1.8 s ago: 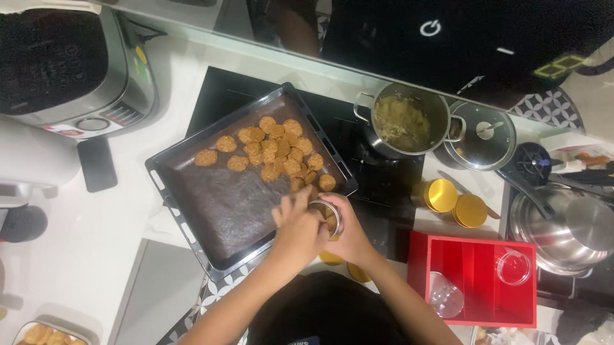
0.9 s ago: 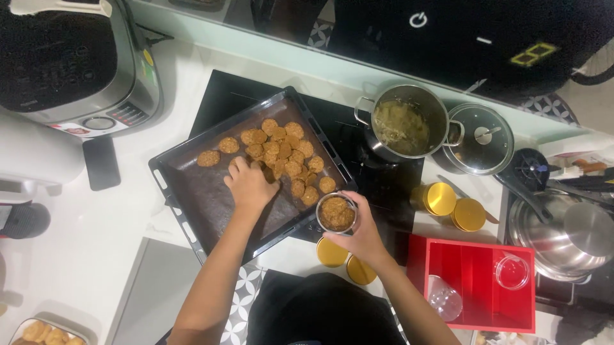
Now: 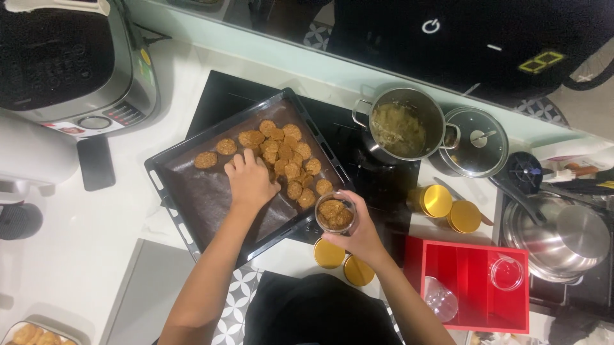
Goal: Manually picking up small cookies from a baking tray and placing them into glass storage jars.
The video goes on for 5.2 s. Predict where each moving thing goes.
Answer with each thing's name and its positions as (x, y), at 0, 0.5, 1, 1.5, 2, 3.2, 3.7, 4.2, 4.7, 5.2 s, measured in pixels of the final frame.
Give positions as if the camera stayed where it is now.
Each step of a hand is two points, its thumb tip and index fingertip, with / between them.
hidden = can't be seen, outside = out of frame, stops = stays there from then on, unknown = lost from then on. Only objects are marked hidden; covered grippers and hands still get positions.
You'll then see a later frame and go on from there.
clear cookie jar: (335, 214) (331, 217) (331, 224) (344, 215) (335, 217) (347, 213) (334, 218) (357, 212) (343, 223) (345, 222)
small round brown cookie: (306, 198) (306, 198) (306, 198) (306, 198) hidden (308, 189) (335, 211) hidden hidden hidden
small round brown cookie: (294, 190) (294, 190) (294, 190) (296, 186) (331, 215) hidden hidden hidden hidden hidden
left hand: (276, 186)/(257, 167) (276, 195)/(259, 177) (328, 233)/(318, 213) (297, 192)/(287, 185) (328, 222)/(324, 215) (311, 204)/(298, 188) (334, 221)/(321, 212) (297, 182)/(290, 169) (329, 230)/(331, 224) (304, 179)/(302, 172)
right hand: (325, 237)/(340, 192) (328, 242)/(338, 195) (322, 250)/(335, 204) (338, 237)/(357, 198) (327, 242)/(339, 197) (336, 234)/(359, 193) (319, 229)/(346, 200) (338, 232)/(365, 194) (340, 251)/(332, 198) (345, 251)/(345, 201)

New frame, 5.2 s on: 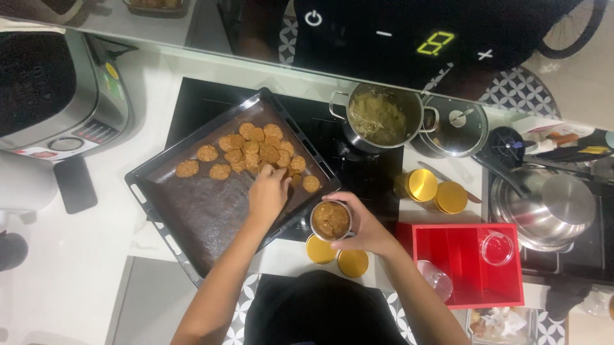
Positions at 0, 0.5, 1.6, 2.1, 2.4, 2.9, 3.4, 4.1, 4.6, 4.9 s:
clear cookie jar: (330, 219) (329, 224) (333, 215) (331, 235) (344, 221) (339, 209) (345, 213) (332, 210) (332, 212) (329, 219)
small round brown cookie: (311, 183) (311, 183) (311, 183) (311, 183) (311, 183) (314, 186) (349, 222) hidden hidden hidden
left hand: (288, 180)/(285, 173) (307, 222)/(311, 213) (315, 212)/(310, 208) (314, 237)/(317, 235) (309, 189)/(307, 176) (308, 190)/(301, 186) (285, 187)/(281, 185) (317, 204)/(317, 213) (326, 214)/(323, 221) (328, 211)/(322, 210)
right hand: (333, 249)/(329, 199) (344, 248)/(326, 197) (337, 243)/(326, 192) (338, 260)/(319, 211) (344, 248)/(342, 200) (333, 234)/(344, 188) (337, 235)/(351, 191) (322, 230)/(342, 189) (319, 229)/(344, 191) (313, 241)/(329, 194)

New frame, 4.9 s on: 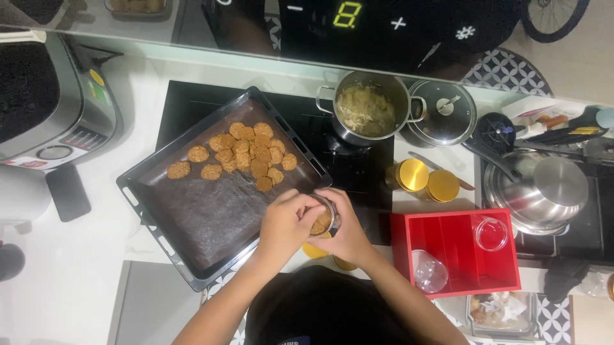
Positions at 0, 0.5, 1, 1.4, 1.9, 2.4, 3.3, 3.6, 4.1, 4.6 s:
clear cookie jar: (322, 216) (326, 213) (346, 198) (364, 196) (350, 199) (344, 203) (337, 212) (344, 212) stops
small round brown cookie: (263, 184) (263, 184) (263, 184) (266, 185) (263, 205) stops
left hand: (320, 208)/(314, 207) (322, 218)/(321, 211) (250, 193)/(233, 178) (267, 197)/(262, 184) (257, 196)/(250, 189) (225, 161)/(211, 153) (238, 179)/(230, 168) (250, 166)/(232, 154) (234, 185)/(228, 172) (242, 168)/(238, 152)
right hand: (307, 239)/(321, 191) (313, 236)/(328, 189) (337, 225)/(353, 177) (362, 226)/(363, 166) (339, 224)/(353, 178) (333, 228)/(347, 181) (328, 239)/(338, 186) (335, 239)/(345, 189) stops

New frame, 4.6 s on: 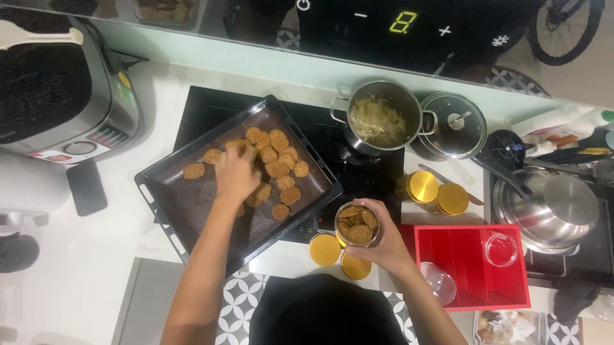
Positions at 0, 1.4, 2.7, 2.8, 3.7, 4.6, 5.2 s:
clear cookie jar: (356, 225) (320, 215) (311, 217) (321, 210) (354, 219) (344, 233) (401, 267)
gold jar lid: (324, 249) (324, 249) (324, 249) (324, 249) (331, 225) (318, 216) (370, 247)
left hand: (255, 174)/(252, 158) (233, 201)/(223, 197) (293, 215)/(291, 212) (274, 197)/(270, 199) (341, 242)/(334, 192) (319, 222)/(321, 184) (353, 232)/(345, 200)
right hand: (346, 251)/(358, 201) (317, 243)/(319, 191) (308, 245)/(309, 193) (315, 238)/(320, 188) (331, 240)/(348, 190) (304, 256)/(338, 197) (335, 270)/(361, 205)

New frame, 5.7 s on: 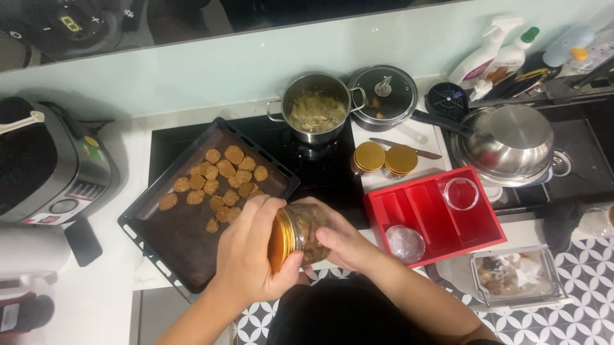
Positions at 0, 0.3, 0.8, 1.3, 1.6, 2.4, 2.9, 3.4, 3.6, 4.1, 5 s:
clear cookie jar: (303, 234) (320, 236) (349, 240) (378, 236) (383, 276) (335, 164) (351, 183) (351, 183) (351, 183) hidden hidden
gold jar lid: (280, 241) (294, 240) (340, 246) (377, 237) (398, 271) (336, 161) (352, 178) (352, 178) (352, 178) hidden hidden
clear cookie jar: (460, 194) (460, 194) (460, 194) (460, 194) (460, 194) (449, 200) (407, 203) (316, 242) (302, 241) (231, 271) outside
left hand: (305, 252)/(281, 201) (310, 244)/(285, 203) (346, 256)/(328, 208) (368, 254)/(353, 208) (377, 316)/(391, 284) (324, 175)/(320, 148) (314, 220)/(307, 228) (247, 250)/(242, 249) (246, 254)/(240, 252) outside outside
right hand: (323, 230)/(290, 210) (326, 254)/(302, 205) (351, 204)/(302, 214) (369, 220)/(330, 215) (341, 237)/(329, 252) (437, 217)/(448, 181) (435, 199)/(394, 180) (332, 250)/(314, 217) (317, 246)/(298, 219) (261, 276)/(225, 252) outside

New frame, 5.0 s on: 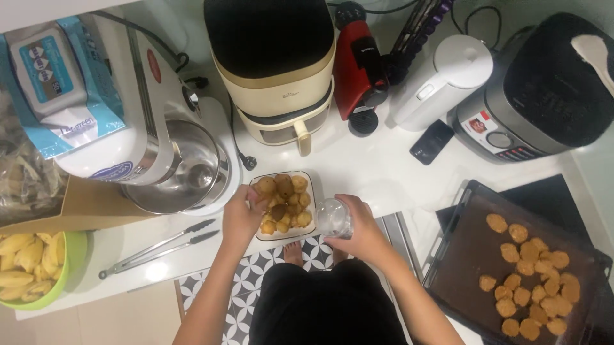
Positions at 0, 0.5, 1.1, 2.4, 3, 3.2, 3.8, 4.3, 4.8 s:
clear cookie jar: (334, 218) (349, 195) (349, 196) (342, 199) (338, 198) (324, 192) (341, 189) (339, 207) (346, 199)
chocolate chip cookie: (259, 195) (300, 201) (337, 201) (326, 203) (323, 206) (313, 202) (327, 197) hidden hidden
left hand: (266, 204)/(256, 199) (295, 204)/(290, 197) (269, 194)/(263, 173) (262, 195)/(257, 178) (272, 196)/(265, 185) (275, 189)/(273, 187) (303, 200)/(289, 185) (320, 213)/(324, 208) (274, 195)/(269, 177)
right hand: (327, 241)/(337, 196) (336, 229)/(338, 184) (335, 227)/(339, 183) (331, 226)/(332, 181) (330, 228)/(322, 180) (323, 222)/(312, 176) (336, 218)/(327, 175) (338, 235)/(315, 192) (340, 228)/(331, 182)

